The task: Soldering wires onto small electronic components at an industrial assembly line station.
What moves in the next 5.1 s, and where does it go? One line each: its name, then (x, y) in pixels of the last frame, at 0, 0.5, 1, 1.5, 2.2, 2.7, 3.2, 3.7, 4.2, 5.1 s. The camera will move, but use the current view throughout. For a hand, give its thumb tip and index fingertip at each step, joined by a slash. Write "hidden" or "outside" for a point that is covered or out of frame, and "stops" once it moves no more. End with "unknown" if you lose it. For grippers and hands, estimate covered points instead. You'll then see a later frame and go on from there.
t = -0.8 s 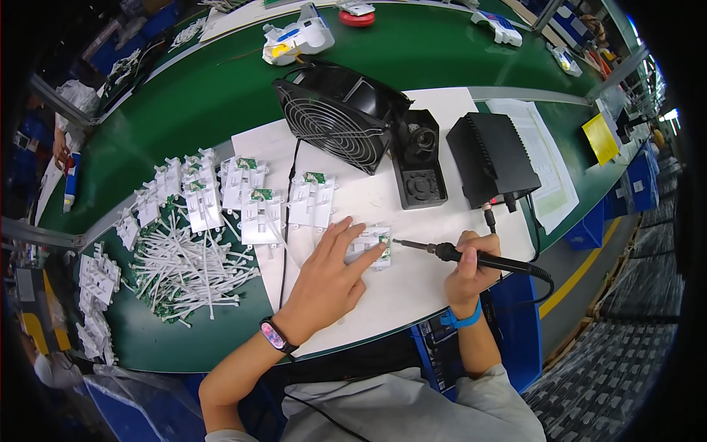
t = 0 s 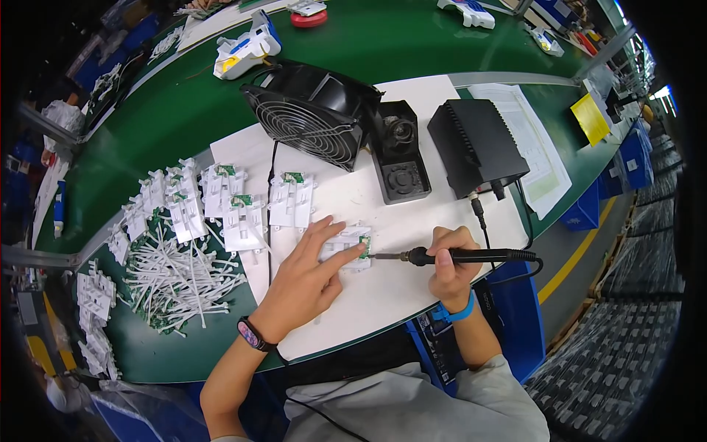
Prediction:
black soldering iron: (442, 256) (449, 255) (461, 243) (426, 245) (417, 247) (431, 242) (431, 247) (449, 242) (430, 141) (419, 145)
white plastic component with green circuit board: (348, 246) (347, 247) (358, 232) (360, 233) (360, 234) (361, 233) (361, 234) (362, 234) (360, 234) (274, 220)
right hand: (436, 249)/(436, 249) (450, 245)/(448, 247) (477, 230)/(466, 226) (430, 231)/(430, 224) (424, 231)/(427, 231) (452, 225)/(449, 231) (448, 231)/(449, 237) (476, 226)/(470, 232) (427, 131)/(430, 128) (412, 132)/(416, 124)

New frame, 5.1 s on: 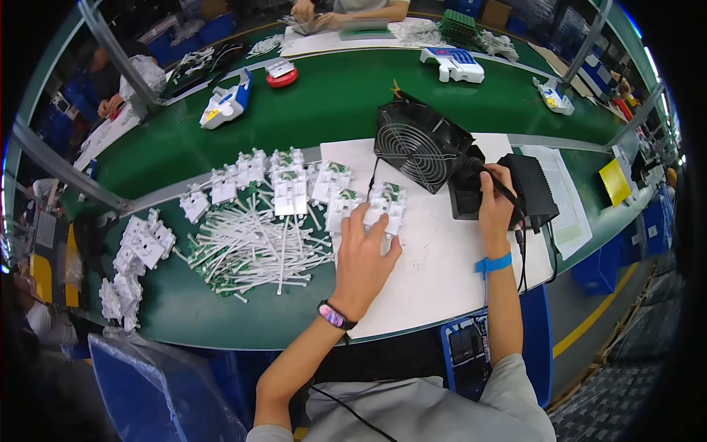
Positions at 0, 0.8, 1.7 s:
white plastic component with green circuit board: (383, 210) (379, 224) (379, 224)
left hand: (394, 239)/(386, 217) (156, 245)/(125, 249) (151, 250)/(133, 245)
right hand: (484, 172)/(486, 168) (283, 328)/(279, 312) (237, 298)/(234, 292)

